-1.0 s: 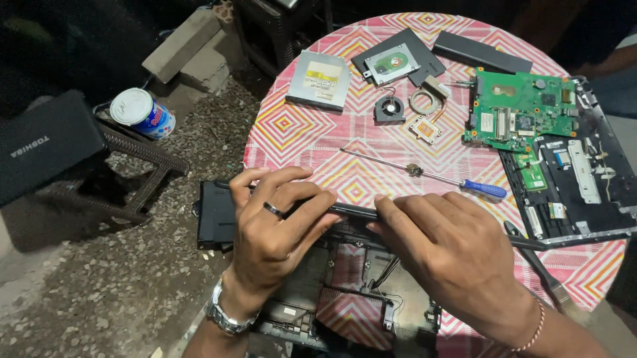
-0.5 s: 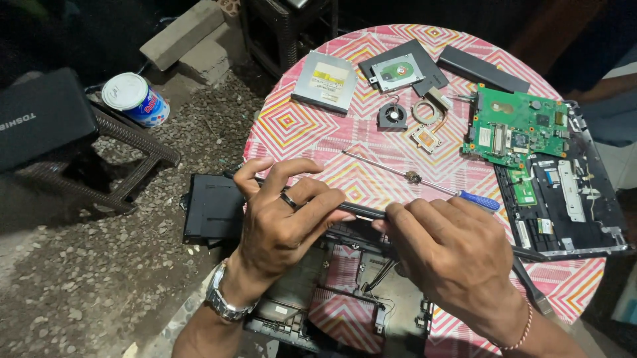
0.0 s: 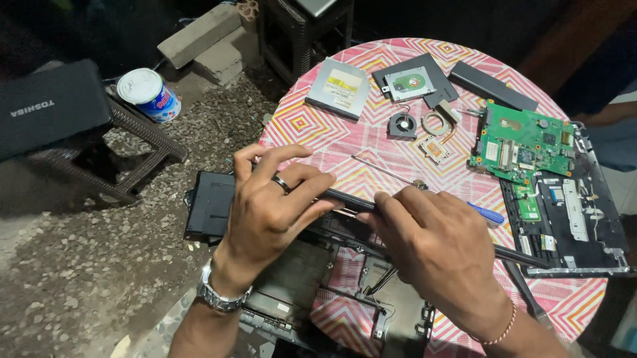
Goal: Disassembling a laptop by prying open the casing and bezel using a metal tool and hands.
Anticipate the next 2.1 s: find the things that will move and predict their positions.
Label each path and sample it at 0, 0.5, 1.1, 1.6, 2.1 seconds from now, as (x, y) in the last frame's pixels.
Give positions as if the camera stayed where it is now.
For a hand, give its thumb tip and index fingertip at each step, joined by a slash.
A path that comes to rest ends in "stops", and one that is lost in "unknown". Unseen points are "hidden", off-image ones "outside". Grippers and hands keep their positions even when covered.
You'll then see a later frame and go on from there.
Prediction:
black Toshiba laptop chassis with attached screen: (350, 253) (340, 251) (328, 247) (316, 251) (340, 243)
left hand: (342, 204)/(335, 181) (332, 197)/(331, 188) (274, 188)/(273, 158) (260, 186)/(276, 177) (274, 190)/(281, 190)
right hand: (364, 213)/(385, 207) (350, 208)/(377, 214) (329, 204)/(348, 187) (314, 207)/(349, 216) (456, 242)/(466, 216)

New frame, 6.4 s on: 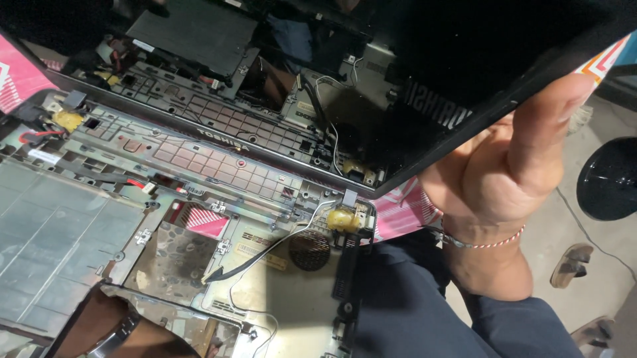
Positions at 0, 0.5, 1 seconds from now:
black Toshiba laptop chassis with attached screen: (219, 154) (218, 162) (128, 172)
right hand: (583, 89)/(507, 1) (583, 110)/(520, 17) outside

